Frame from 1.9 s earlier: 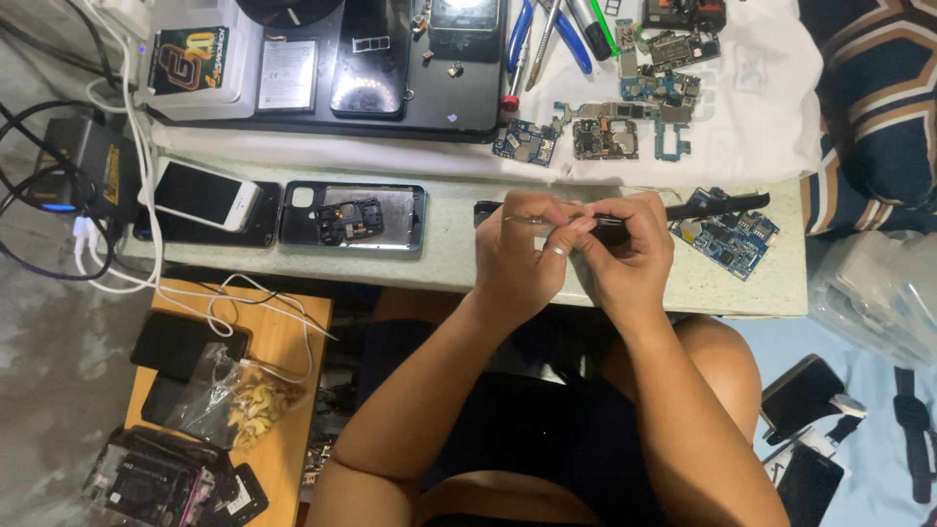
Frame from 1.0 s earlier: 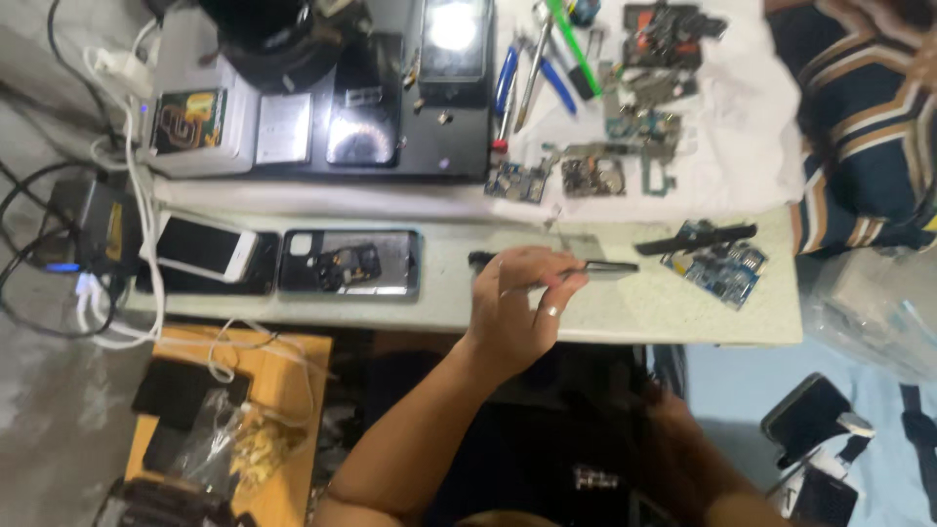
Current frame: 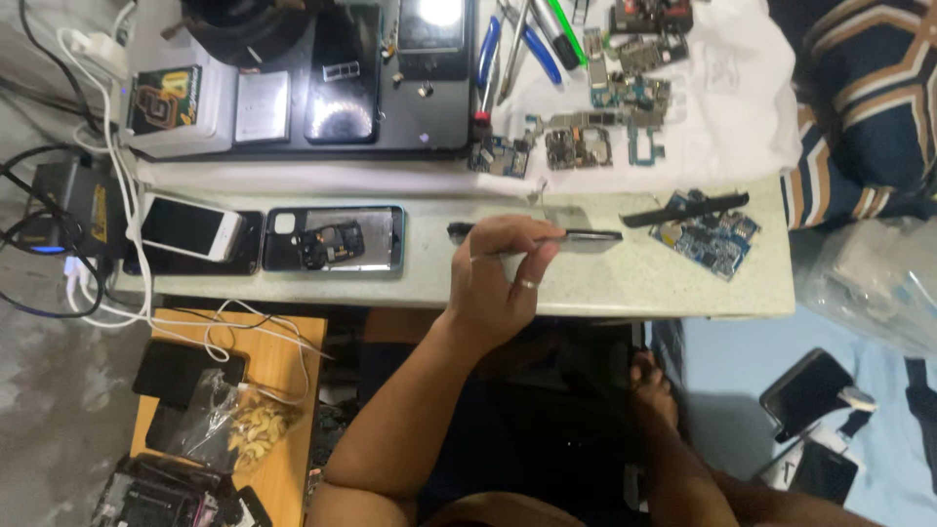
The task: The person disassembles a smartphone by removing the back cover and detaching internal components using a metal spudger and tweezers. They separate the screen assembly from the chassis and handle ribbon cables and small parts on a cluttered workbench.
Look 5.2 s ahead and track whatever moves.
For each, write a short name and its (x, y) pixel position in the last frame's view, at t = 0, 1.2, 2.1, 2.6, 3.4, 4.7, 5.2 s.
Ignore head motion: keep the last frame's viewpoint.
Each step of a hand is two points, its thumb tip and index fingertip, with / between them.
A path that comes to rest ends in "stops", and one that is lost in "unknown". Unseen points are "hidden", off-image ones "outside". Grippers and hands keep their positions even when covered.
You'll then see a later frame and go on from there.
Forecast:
partly disassembled black smartphone: (539, 236) (548, 242) (562, 242) (552, 238) (548, 243) (539, 243) (539, 242)
thin metal spudger: (515, 246) (516, 222) (533, 242) (527, 247) (535, 220) (521, 262) (502, 271)
left hand: (551, 247)/(525, 240) (562, 226)/(533, 214) (568, 242)/(546, 232) (568, 244)/(554, 247) (562, 229)/(546, 217) (557, 249)/(539, 249) (544, 251)/(533, 253)
right hand: (629, 377)/(640, 345) (664, 373)/(669, 383) (635, 224)/(640, 215) (604, 244)/(605, 231) (600, 260)/(601, 236) (595, 253)/(593, 221) (595, 254)/(594, 222)

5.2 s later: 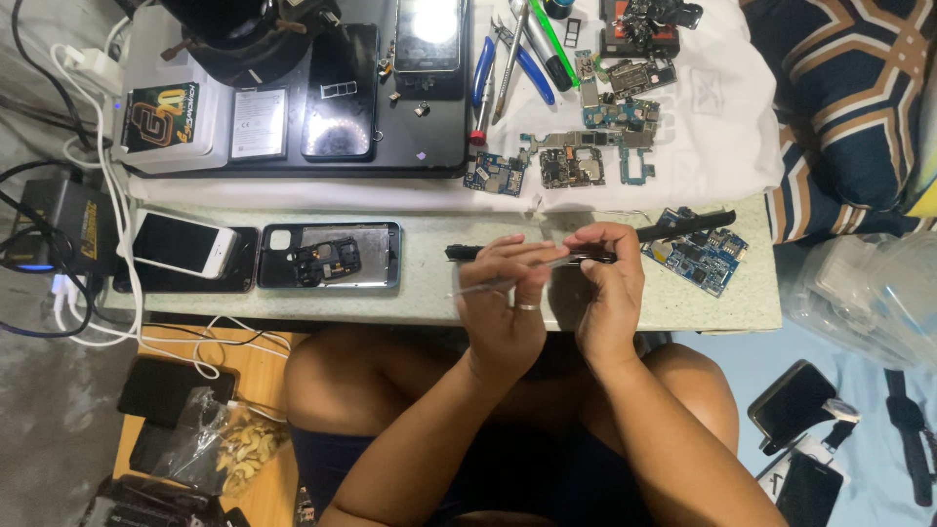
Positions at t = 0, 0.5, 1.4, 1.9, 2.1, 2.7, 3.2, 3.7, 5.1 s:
thin metal spudger: (498, 284) (358, 278) (449, 288) (516, 277) (536, 273) (543, 243) (547, 223) (540, 256) (562, 212)
left hand: (540, 264)/(529, 266) (406, 270)/(393, 258) (494, 273)/(463, 269) (555, 269)/(536, 263) (570, 269)/(555, 260) (585, 248)/(561, 235) (578, 236)/(556, 220) (589, 249)/(562, 241) (590, 228)/(568, 205)
right hand: (588, 266)/(587, 234) (589, 267)/(585, 235) (589, 266)/(585, 234) (591, 266)/(587, 234) (590, 266)/(590, 231) (628, 242)/(603, 219) (619, 242)/(610, 216) (620, 238)/(610, 216) (616, 247)/(613, 226)

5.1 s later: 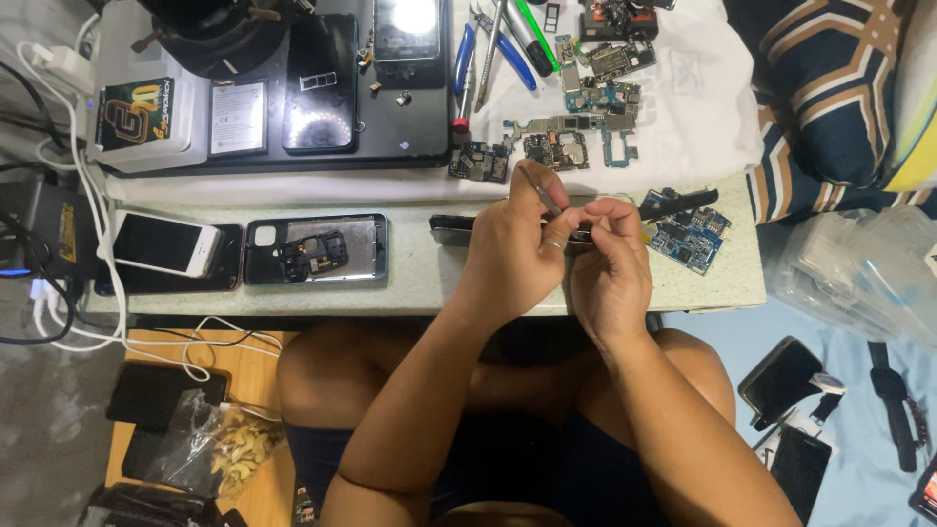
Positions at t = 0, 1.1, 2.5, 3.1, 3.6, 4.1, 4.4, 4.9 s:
partly disassembled black smartphone: (518, 231) (508, 243) (480, 255) (483, 260) (495, 257) (500, 249) stops
thin metal spudger: (545, 198) (431, 240) hidden (397, 266) (403, 256) (409, 261) (417, 258) (448, 288)
left hand: (573, 213)/(551, 190) (469, 232)/(449, 225) (432, 256)/(412, 259) (451, 249)/(418, 245) (452, 242)/(419, 240) (451, 239)/(419, 238) (453, 240)/(425, 238) (464, 257)/(456, 255)
right hand: (600, 232)/(596, 211) (598, 244)/(592, 233) (578, 282)/(547, 263) (573, 286)/(542, 264) (573, 282)/(570, 223) (578, 265)/(611, 238) (578, 271)/(602, 240) (586, 252)/(600, 229)

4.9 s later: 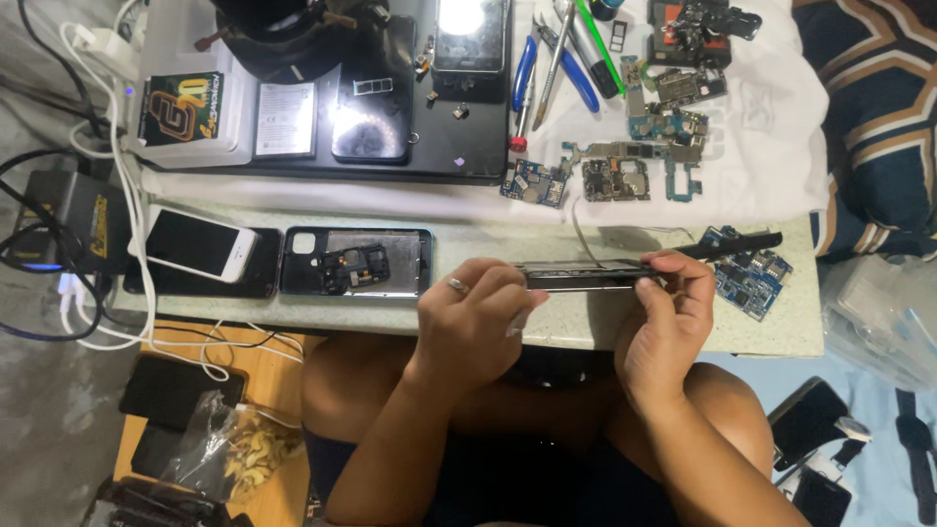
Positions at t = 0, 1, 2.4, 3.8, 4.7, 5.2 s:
partly disassembled black smartphone: (562, 277) (579, 270) (581, 277) (554, 283) (567, 278) (563, 302)
thin metal spudger: (515, 322) (603, 253) (605, 227) (544, 333) (581, 241) (566, 368)
left hand: (533, 291)/(529, 290) (603, 269)/(595, 253) (605, 252)/(588, 242) (575, 308)/(561, 304) (589, 266)/(570, 248) (574, 345)/(576, 339)
right hand: (642, 287)/(661, 266) (635, 292)/(673, 264) (632, 309)/(659, 269) (637, 292)/(640, 254) (640, 280)/(637, 250) (651, 283)/(624, 265)

